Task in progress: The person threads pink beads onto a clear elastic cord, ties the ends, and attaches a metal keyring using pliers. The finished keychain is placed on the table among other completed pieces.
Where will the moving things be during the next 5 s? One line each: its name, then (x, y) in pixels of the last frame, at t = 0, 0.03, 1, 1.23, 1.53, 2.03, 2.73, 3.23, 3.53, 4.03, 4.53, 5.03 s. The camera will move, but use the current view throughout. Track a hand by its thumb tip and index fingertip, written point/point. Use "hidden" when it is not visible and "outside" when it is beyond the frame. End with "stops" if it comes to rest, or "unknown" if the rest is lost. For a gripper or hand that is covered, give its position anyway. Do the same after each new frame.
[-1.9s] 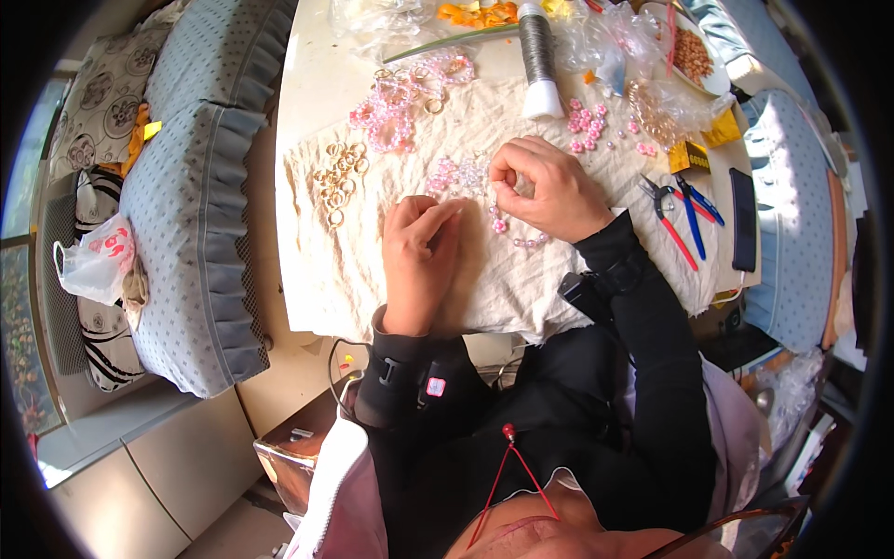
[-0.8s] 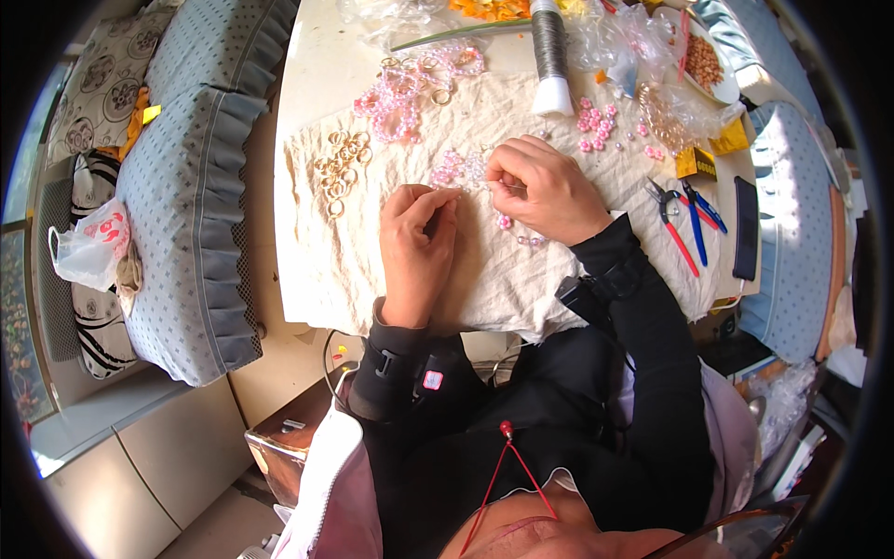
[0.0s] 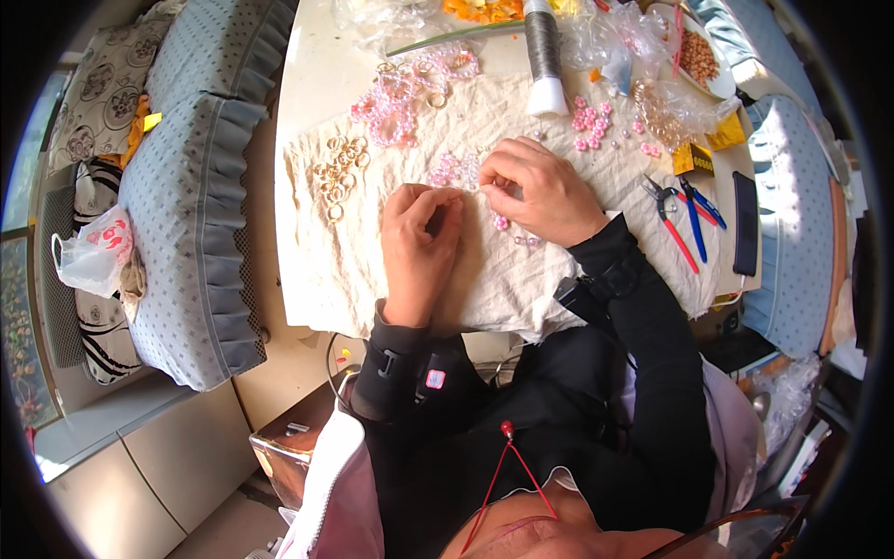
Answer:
left hand: (453, 205)/(454, 194) (453, 205)/(454, 194) (439, 203)/(439, 198) (443, 206)/(442, 196) (420, 195)/(417, 189) (436, 201)/(434, 179) (440, 202)/(443, 175) (447, 204)/(449, 178) (449, 203)/(452, 178) (443, 196)/(445, 175) (440, 192)/(440, 179) (443, 194)/(441, 182)
right hand: (492, 186)/(498, 180) (491, 187)/(498, 181) (496, 158)/(494, 156) (481, 190)/(488, 183) (490, 175)/(503, 169) (485, 172)/(496, 167) (485, 177)/(495, 171) (485, 178)/(492, 172) stops

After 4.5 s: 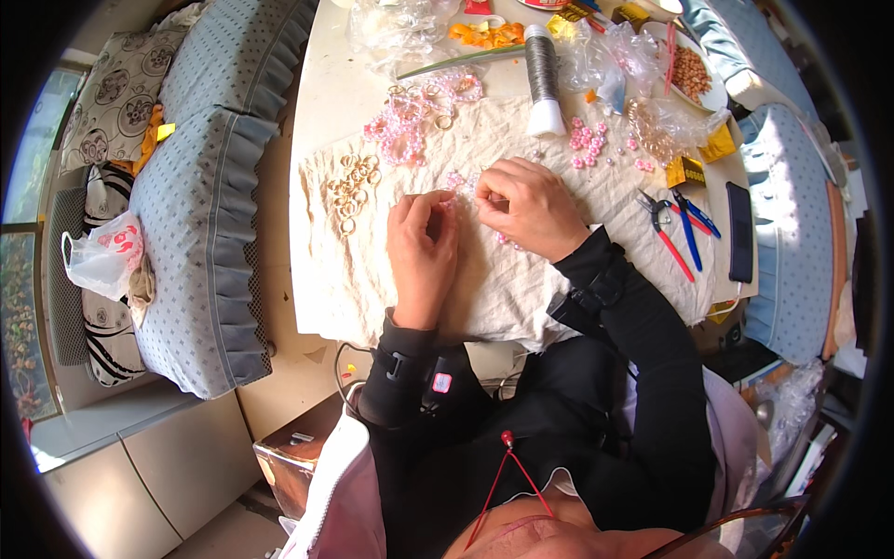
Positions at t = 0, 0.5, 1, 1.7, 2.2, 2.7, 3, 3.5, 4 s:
left hand: (447, 208)/(447, 197) (450, 210)/(447, 199) (453, 210)/(451, 201) (437, 210)/(432, 214) (453, 217)/(448, 217) (448, 224)/(447, 216) (457, 223)/(453, 213) stops
right hand: (486, 200)/(496, 198) (486, 199)/(493, 195) (478, 199)/(487, 193) (499, 189)/(495, 184) (477, 215)/(483, 205) (500, 201)/(511, 196) (499, 202)/(510, 197) (504, 195)/(518, 192) (505, 194)/(517, 192)

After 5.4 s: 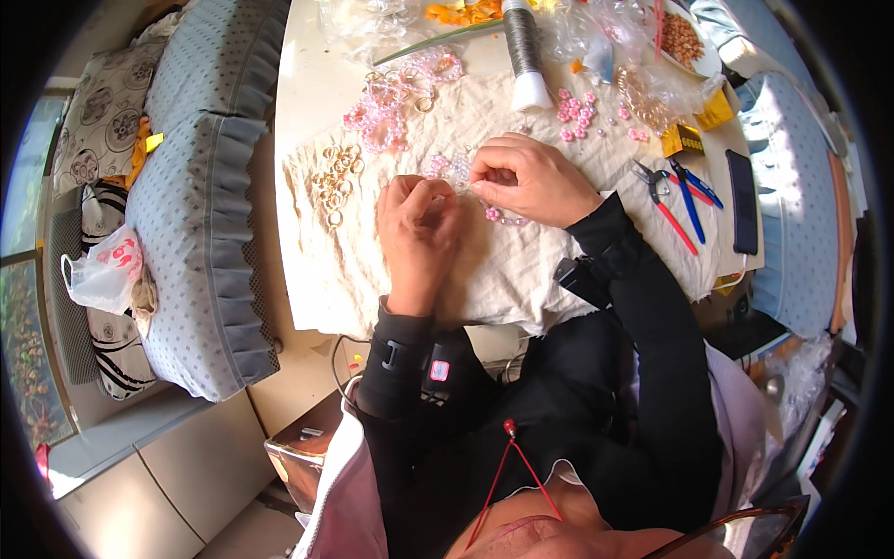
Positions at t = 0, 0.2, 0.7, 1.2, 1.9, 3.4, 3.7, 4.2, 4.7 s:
left hand: (452, 205)/(449, 193) (447, 211)/(448, 194) (429, 208)/(437, 194) (445, 202)/(443, 195) (431, 216)/(425, 203) (441, 208)/(435, 201) (439, 208)/(436, 200) (445, 207)/(440, 200) (444, 206)/(435, 194)

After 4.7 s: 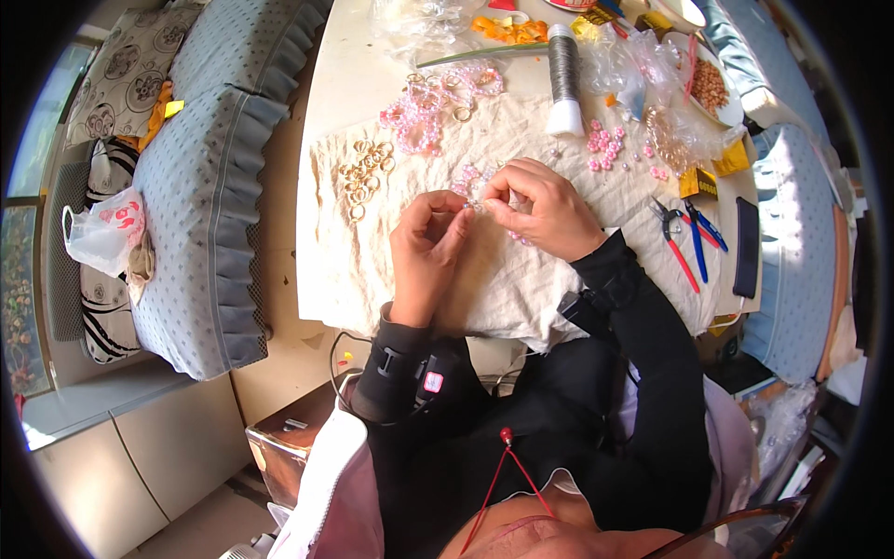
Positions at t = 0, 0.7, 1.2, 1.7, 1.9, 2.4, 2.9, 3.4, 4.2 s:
left hand: (468, 216)/(461, 203) (470, 219)/(468, 214) (434, 206)/(434, 202) (448, 206)/(446, 200) (453, 208)/(452, 202) (468, 213)/(465, 205) (465, 209)/(466, 205) (472, 212)/(474, 207) (481, 214)/(481, 205)
right hand: (496, 205)/(504, 198) (482, 219)/(484, 204) (537, 184)/(525, 195) (519, 178)/(506, 183) (514, 179)/(503, 179) (492, 211)/(495, 202) (524, 197)/(534, 191) stops

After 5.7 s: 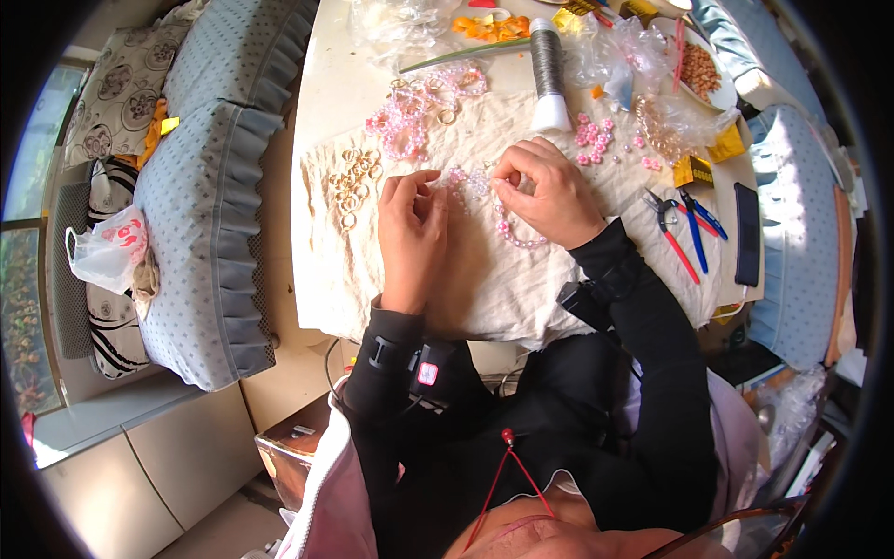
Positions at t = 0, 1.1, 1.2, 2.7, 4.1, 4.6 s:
left hand: (440, 192)/(438, 181) (456, 228)/(447, 215) (458, 227)/(449, 215) (461, 223)/(457, 216) (496, 254)/(502, 242) (503, 240)/(504, 226)
right hand: (501, 184)/(512, 179) (500, 211)/(511, 206) (500, 210)/(510, 205) (492, 213)/(499, 209) (526, 157)/(530, 155) (529, 140)/(532, 141)

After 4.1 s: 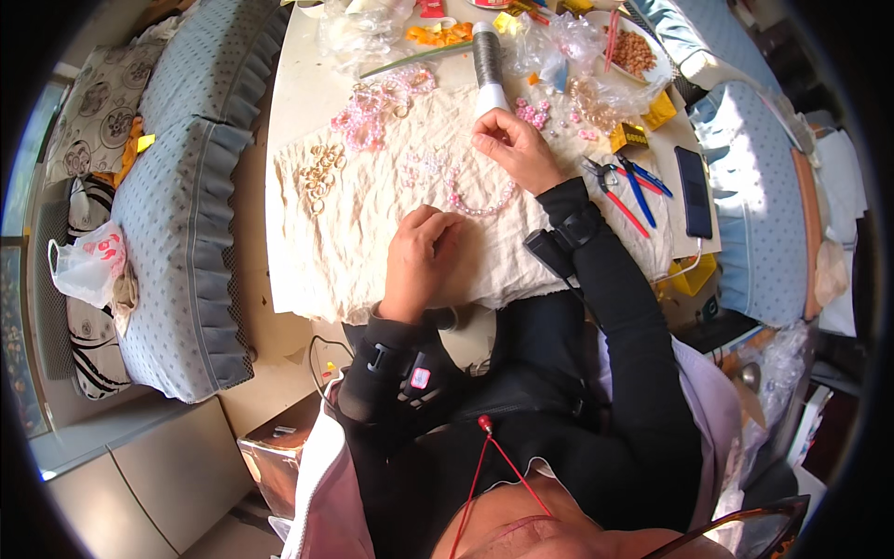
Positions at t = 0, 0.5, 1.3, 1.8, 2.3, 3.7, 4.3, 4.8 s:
pink beaded cord strand: (472, 208) (478, 205) (492, 194) (500, 186) (501, 184) (489, 202) (500, 190) (501, 188)
left hand: (452, 229)/(457, 217) (458, 216)/(457, 203) (481, 212)/(477, 204) (495, 197)/(490, 190) (492, 195)/(490, 190) (464, 212)/(463, 203) (485, 211)/(479, 202) (493, 202)/(487, 189)
right hand: (473, 141)/(477, 140) (475, 127)/(478, 127) stops

